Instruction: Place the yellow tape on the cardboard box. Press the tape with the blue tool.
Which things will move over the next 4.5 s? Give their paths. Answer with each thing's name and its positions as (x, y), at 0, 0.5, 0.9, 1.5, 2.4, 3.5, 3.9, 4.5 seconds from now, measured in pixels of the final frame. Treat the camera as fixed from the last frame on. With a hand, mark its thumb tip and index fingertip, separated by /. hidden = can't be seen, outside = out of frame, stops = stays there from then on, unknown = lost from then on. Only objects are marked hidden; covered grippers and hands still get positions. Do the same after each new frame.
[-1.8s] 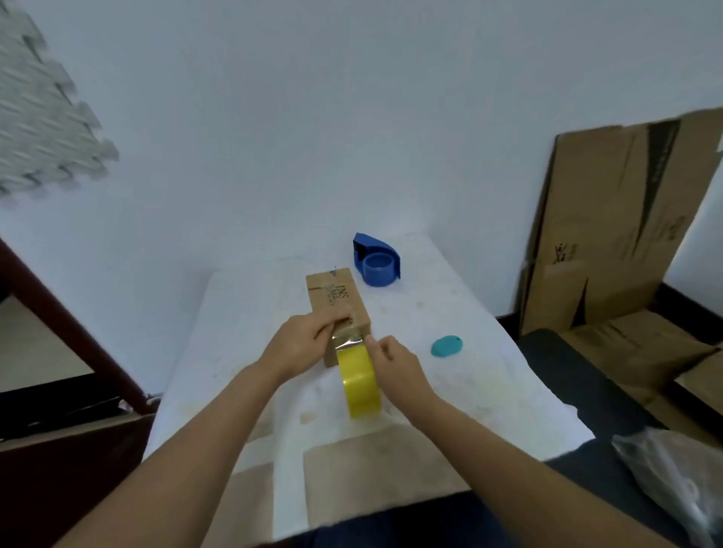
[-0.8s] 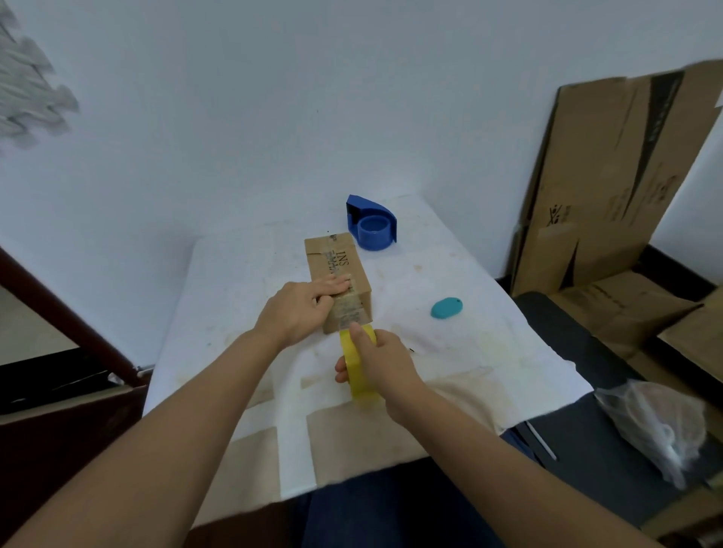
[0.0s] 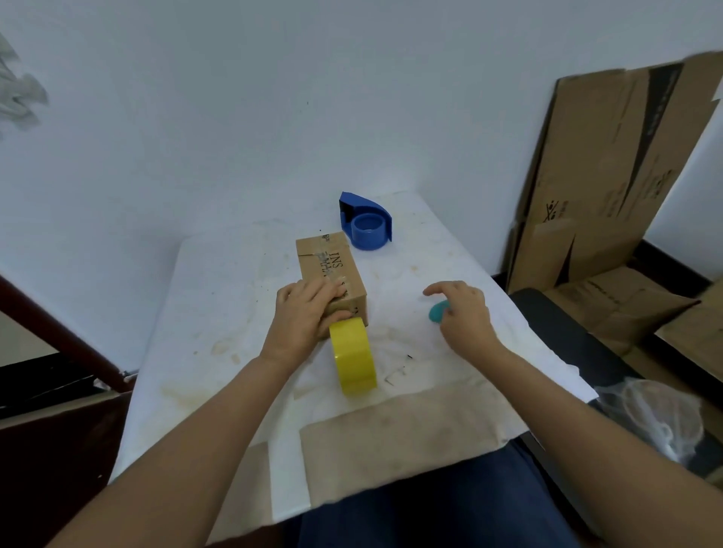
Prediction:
yellow tape roll: (352, 356) (352, 356) (352, 356) (352, 356) (333, 374) (323, 383) stops
small teal oval cutter: (438, 312) (433, 304) (420, 298) (343, 278) (343, 277) (341, 279) (335, 312) (332, 324)
left hand: (349, 308)/(340, 290) (349, 308)/(342, 284) (356, 312)/(353, 288) (326, 297)/(333, 328) (352, 327)/(348, 343) (334, 332)/(347, 338) (325, 336)/(343, 342) (323, 341)/(339, 347)
right hand: (453, 315)/(427, 296) (438, 297)/(424, 304) (420, 295)/(409, 296) (339, 272)/(341, 283) (338, 271)/(337, 276) (338, 273)/(337, 277) (331, 313)/(346, 316) (330, 322)/(337, 314)

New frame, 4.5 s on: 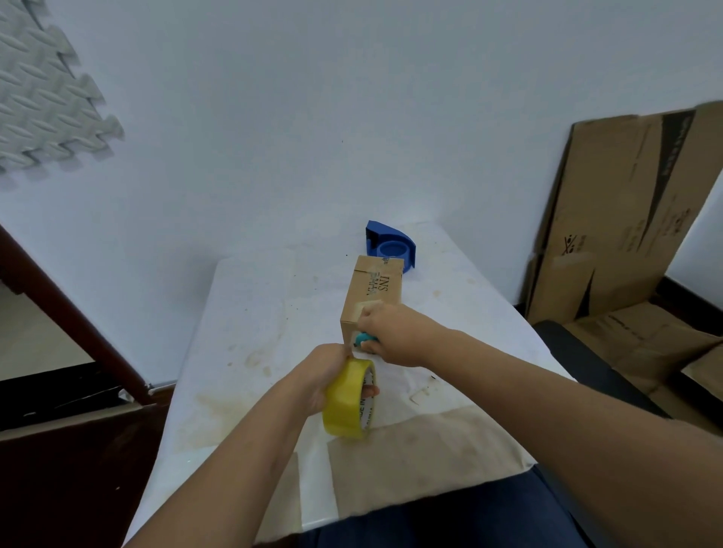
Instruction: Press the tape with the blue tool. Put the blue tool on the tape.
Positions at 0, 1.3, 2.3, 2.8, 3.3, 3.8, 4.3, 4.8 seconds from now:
small brown cardboard box: (373, 296) (376, 302) (389, 300) (390, 295) (381, 302) stops
yellow tape roll: (349, 399) (339, 398) (483, 367) (496, 324) stops
small teal oval cutter: (364, 340) (398, 311) (496, 317) (444, 311) (445, 291) (422, 294) stops
left hand: (353, 357)/(368, 364) (354, 356)/(349, 355) (473, 331)/(481, 332) (372, 296)/(393, 288) (373, 308)/(384, 292) (400, 321)/(385, 312) (396, 350)/(387, 307) (395, 342)/(387, 306)
right hand: (360, 339)/(366, 332) (395, 309)/(395, 311) (481, 327)/(492, 302) (454, 321)/(444, 303) (442, 289)/(434, 285) (418, 289)/(412, 293) stops

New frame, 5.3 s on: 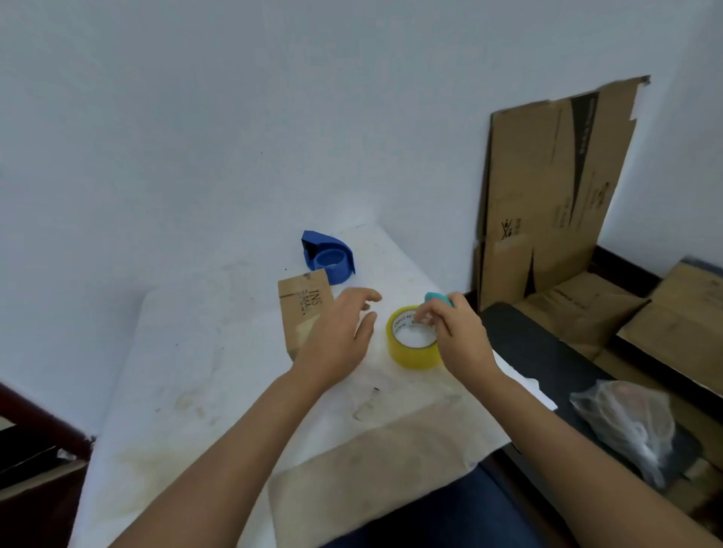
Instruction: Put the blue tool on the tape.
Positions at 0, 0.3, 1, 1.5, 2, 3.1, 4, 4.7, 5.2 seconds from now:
yellow tape roll: (413, 337) (413, 334) (411, 388) (410, 419) (410, 405) (413, 405) (411, 400) (403, 390) (403, 381)
small teal oval cutter: (437, 299) (422, 323) (454, 341) (433, 362) (441, 338) (441, 343) (437, 343) (451, 354) (429, 363)
left hand: (369, 312)/(375, 293) (399, 335)/(389, 309) (394, 342)/(396, 345) (410, 367)/(411, 366) (397, 357)/(409, 346) (394, 372)/(398, 355) (394, 360)/(398, 349) (377, 354)/(385, 360) (393, 356)/(383, 356)
right hand: (436, 311)/(419, 316) (407, 352)/(408, 333) (415, 354)/(415, 337) (395, 375)/(401, 356) (412, 357)/(406, 339) (420, 361)/(410, 349) (416, 364)/(407, 346) (419, 355)/(428, 368) (404, 369)/(401, 370)

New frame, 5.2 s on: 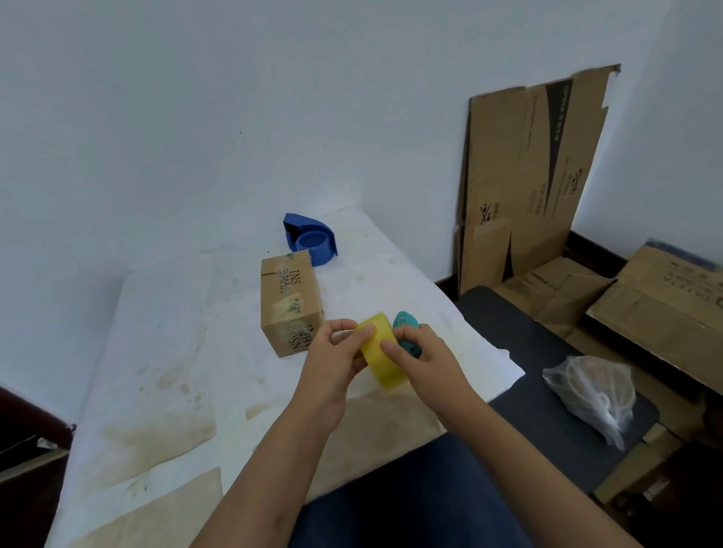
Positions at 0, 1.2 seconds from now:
yellow tape roll: (382, 350) (386, 316)
small teal oval cutter: (407, 332) (392, 288)
left hand: (372, 327)/(363, 328) (302, 343)/(311, 333)
right hand: (383, 338)/(380, 340) (400, 298)/(387, 279)

